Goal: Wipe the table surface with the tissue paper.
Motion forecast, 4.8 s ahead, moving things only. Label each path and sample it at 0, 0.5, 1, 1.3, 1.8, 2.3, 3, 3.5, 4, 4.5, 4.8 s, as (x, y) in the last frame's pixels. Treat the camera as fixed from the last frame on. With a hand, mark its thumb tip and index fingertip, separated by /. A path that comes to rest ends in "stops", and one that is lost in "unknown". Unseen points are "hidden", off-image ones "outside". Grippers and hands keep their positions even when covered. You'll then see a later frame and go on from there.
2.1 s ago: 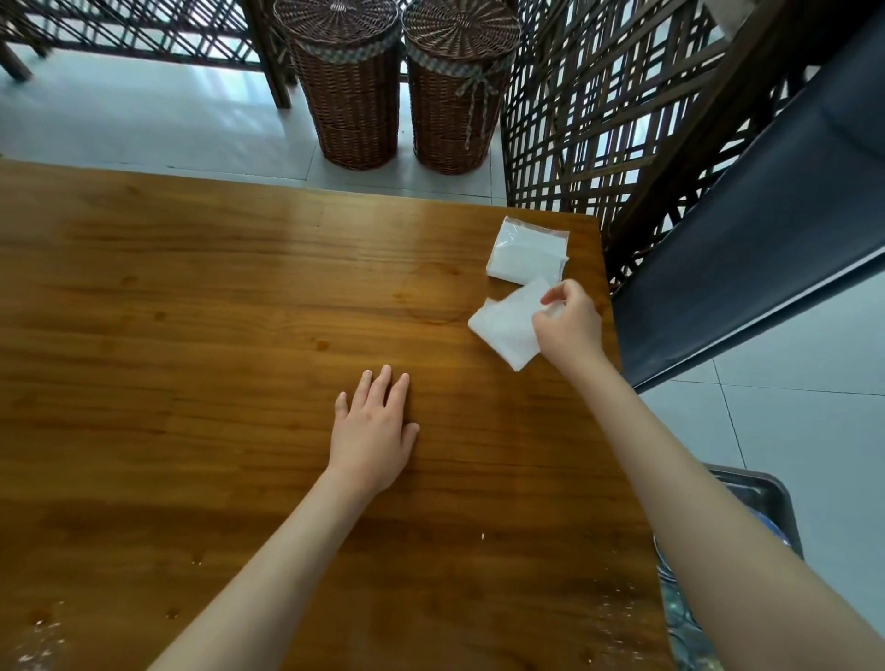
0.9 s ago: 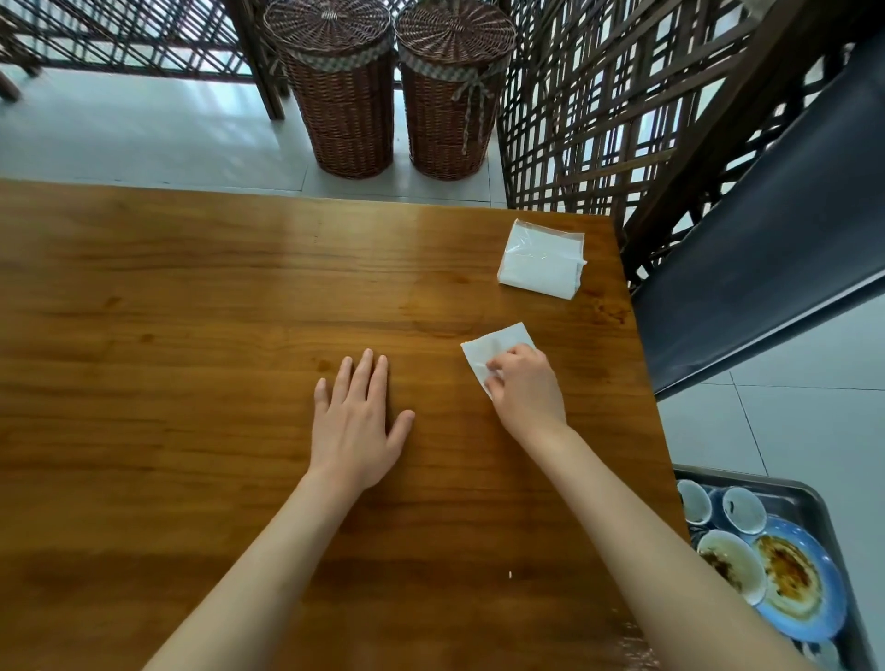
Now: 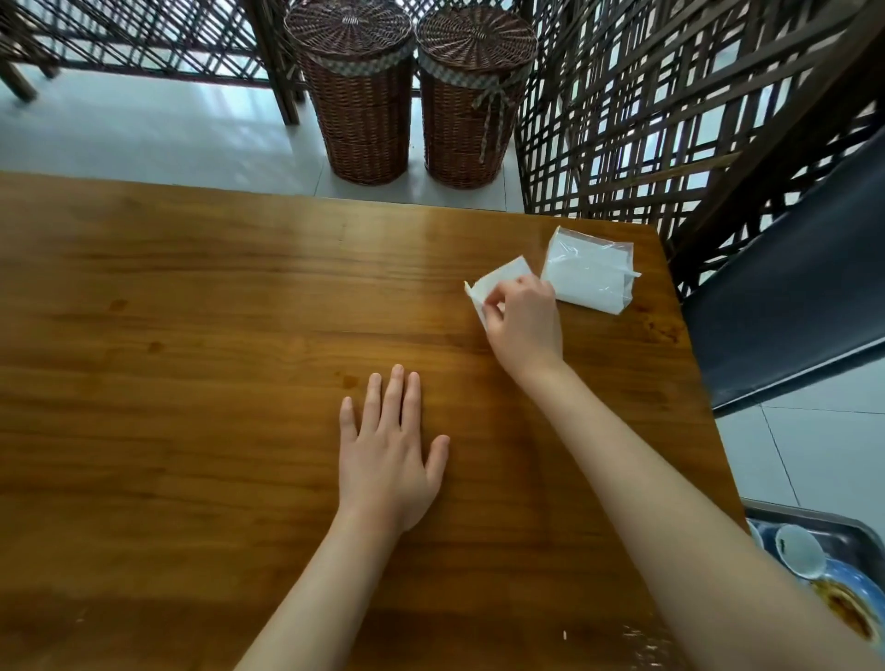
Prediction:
white tissue sheet: (495, 288) (447, 301) (423, 335) (467, 269) (411, 362) (483, 321) (493, 346) (460, 352) (338, 360) (328, 418) (369, 449)
left hand: (447, 425)/(412, 363) (447, 422)/(412, 362) (447, 421)/(413, 362) (445, 422)/(412, 364) (446, 423)/(413, 366) (445, 423)/(412, 366) (445, 423)/(410, 368) (408, 474)/(330, 400) (391, 579)/(296, 472) (379, 587)/(304, 471) (388, 659)/(297, 527)
right hand: (489, 296)/(489, 296) (448, 293)/(447, 285) (438, 331)/(418, 325) (479, 263)/(475, 258) (430, 349)/(413, 350) (495, 326)/(490, 315) (494, 344)/(508, 340) (471, 349)/(470, 321) (361, 359)/(340, 345) (351, 412)/(327, 399) (392, 441)/(375, 416)

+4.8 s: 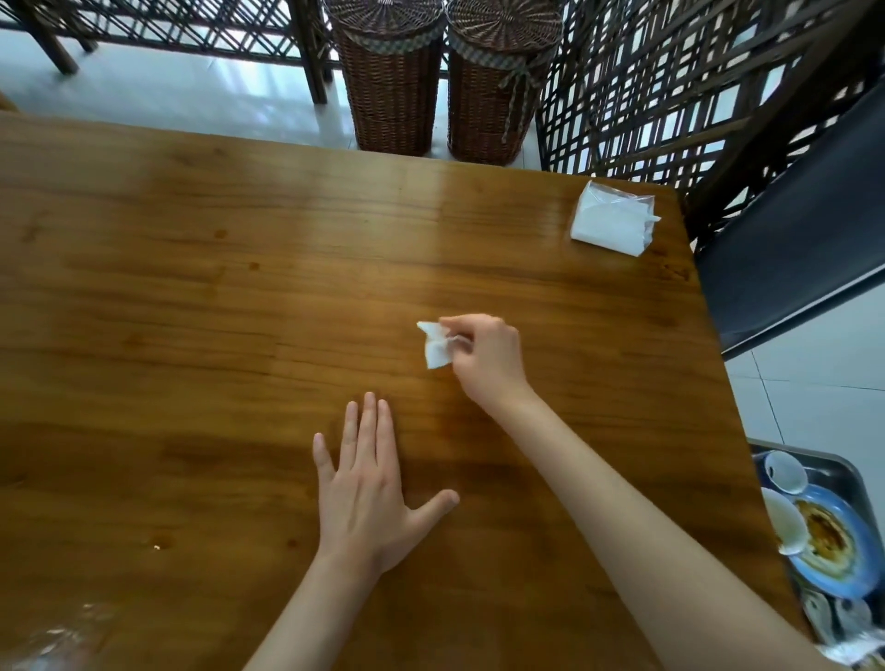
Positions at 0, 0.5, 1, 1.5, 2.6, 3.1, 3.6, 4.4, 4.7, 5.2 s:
white tissue sheet: (437, 344) (456, 397) (431, 447) (580, 429) (683, 541) (652, 636) (727, 622) (680, 587) (625, 619) outside
left hand: (463, 479)/(385, 394) (495, 544)/(416, 475) (493, 545)/(412, 469) (495, 546)/(410, 464) (593, 609)/(554, 521) (584, 608)/(547, 523) (586, 609)/(550, 524) (581, 606)/(548, 523) stops
right hand: (456, 337)/(441, 319) (475, 393)/(463, 372) (451, 436)/(429, 434) (603, 423)/(589, 401) (714, 540)/(690, 516) (666, 635)/(648, 614) (753, 634)/(736, 606) (698, 597)/(688, 568) (651, 619)/(625, 585) outside/(648, 652)

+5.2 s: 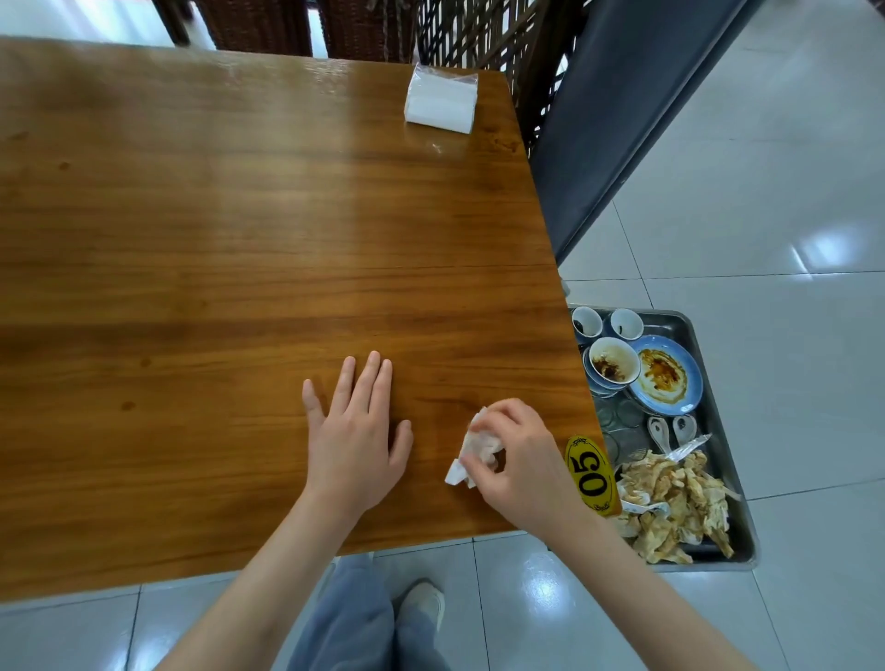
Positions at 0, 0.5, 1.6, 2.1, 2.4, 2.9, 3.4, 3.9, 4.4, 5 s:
white tissue sheet: (474, 451) (521, 458) (288, 397) (385, 315) (408, 297) (475, 227) (498, 167) (420, 141) (384, 149) (450, 176)
left hand: (410, 411)/(385, 360) (398, 414)/(365, 357) (254, 414)/(252, 364) (296, 355)/(292, 314) (322, 310)/(320, 267) (357, 231)/(350, 197) (366, 225)/(353, 200) stops
right hand: (466, 452)/(467, 434) (518, 481)/(524, 455) (284, 384)/(278, 376) (386, 311)/(381, 314) (405, 291)/(405, 285) (474, 214)/(476, 210) (503, 153)/(504, 152) (419, 132)/(420, 128) (381, 143)/(377, 133) (451, 174)/(447, 176)

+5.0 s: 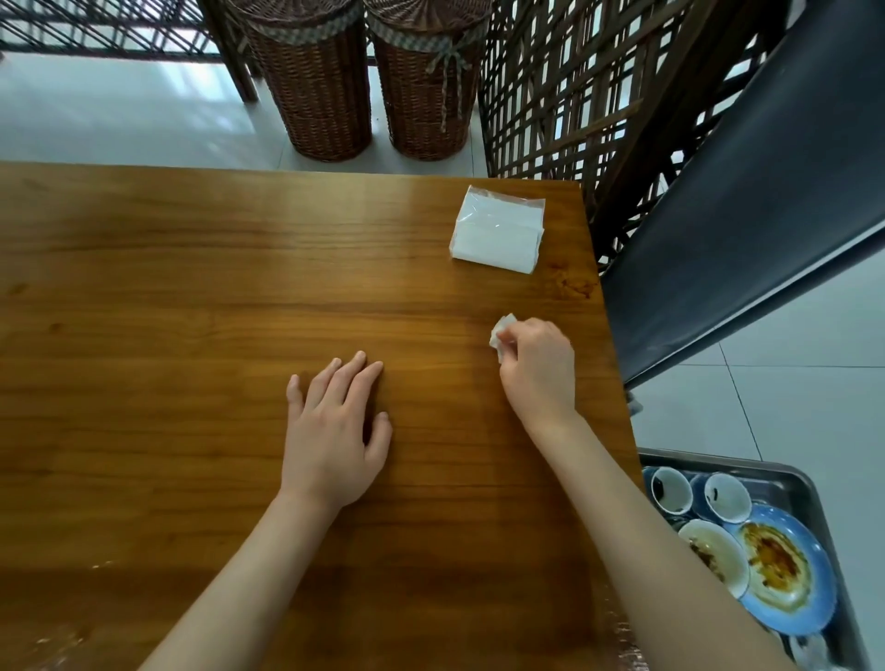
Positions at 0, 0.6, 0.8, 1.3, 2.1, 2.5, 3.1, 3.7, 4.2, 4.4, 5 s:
white tissue sheet: (502, 335) (471, 396) (395, 436) (220, 455) (87, 610) (79, 638) outside outside outside outside outside
left hand: (384, 408)/(376, 365) (356, 440)/(347, 382) (279, 470)/(272, 410) (45, 549)/(70, 472) (54, 563)/(72, 483) outside/(1, 624) outside/(1, 659) outside outside outside outside
right hand: (503, 334)/(498, 333) (470, 391)/(472, 375) (391, 432)/(396, 416) (222, 450)/(224, 433) (88, 626)/(79, 608) (81, 631)/(87, 612) outside outside outside outside outside

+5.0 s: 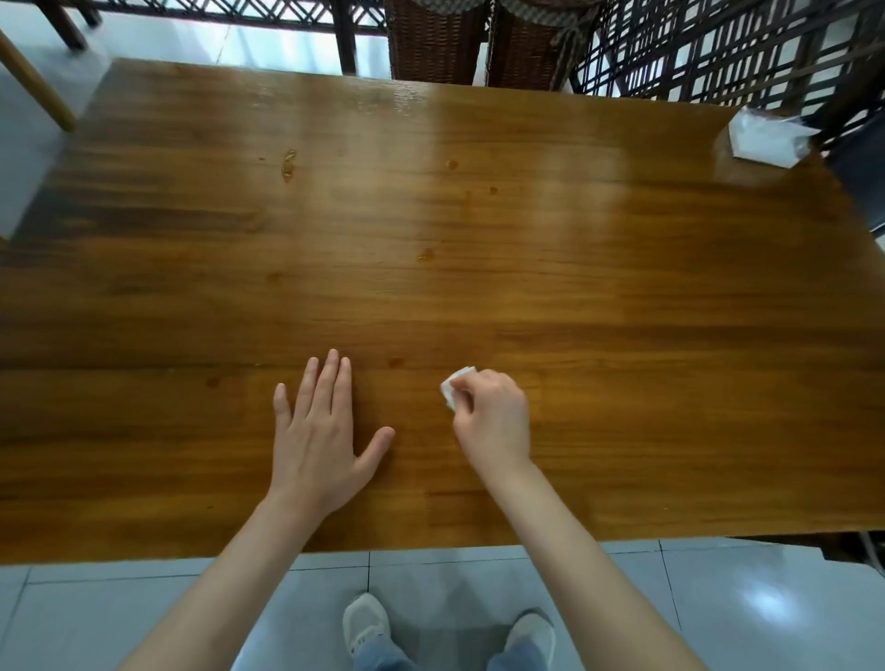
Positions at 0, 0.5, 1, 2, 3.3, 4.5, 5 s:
white tissue sheet: (456, 387) (515, 395) (514, 396) (553, 475) (382, 359) (405, 259) (468, 228)
left hand: (393, 420)/(347, 356) (394, 419)/(348, 359) (395, 423)/(350, 358) (441, 459)/(390, 392) (361, 374)/(342, 328) (385, 284)/(366, 255) (384, 287)/(367, 256)
right hand: (460, 387)/(450, 387) (521, 398)/(512, 395) (521, 398)/(511, 395) (562, 484)/(550, 483) (383, 373)/(378, 370) (408, 284)/(402, 270) (475, 222)/(466, 225)

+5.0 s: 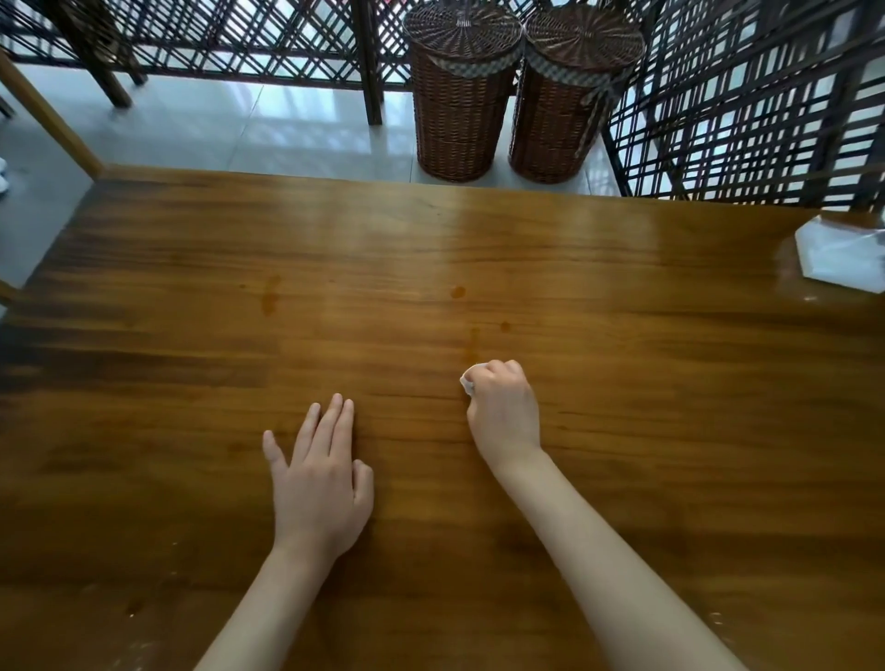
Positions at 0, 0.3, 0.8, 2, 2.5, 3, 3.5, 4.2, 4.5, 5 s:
white tissue sheet: (470, 379) (390, 391) (480, 346) (476, 304) (455, 283) (438, 330) (478, 347) (278, 269) (270, 269) (257, 322)
left hand: (361, 461)/(347, 411) (363, 450)/(350, 407) (398, 386)/(384, 346) (401, 373)/(389, 336) (403, 370)/(391, 334) (403, 370)/(392, 334) (402, 361)/(392, 313) (221, 351)/(189, 293) (220, 351)/(197, 295) (222, 355)/(199, 302)
right hand: (478, 374)/(468, 372) (410, 412)/(391, 408) (489, 344)/(473, 345) (486, 304)/(473, 295) (471, 283)/(457, 274) (455, 336)/(438, 337) (479, 343)/(475, 334) (289, 268)/(276, 261) (283, 273)/(271, 264) (271, 325)/(256, 318)

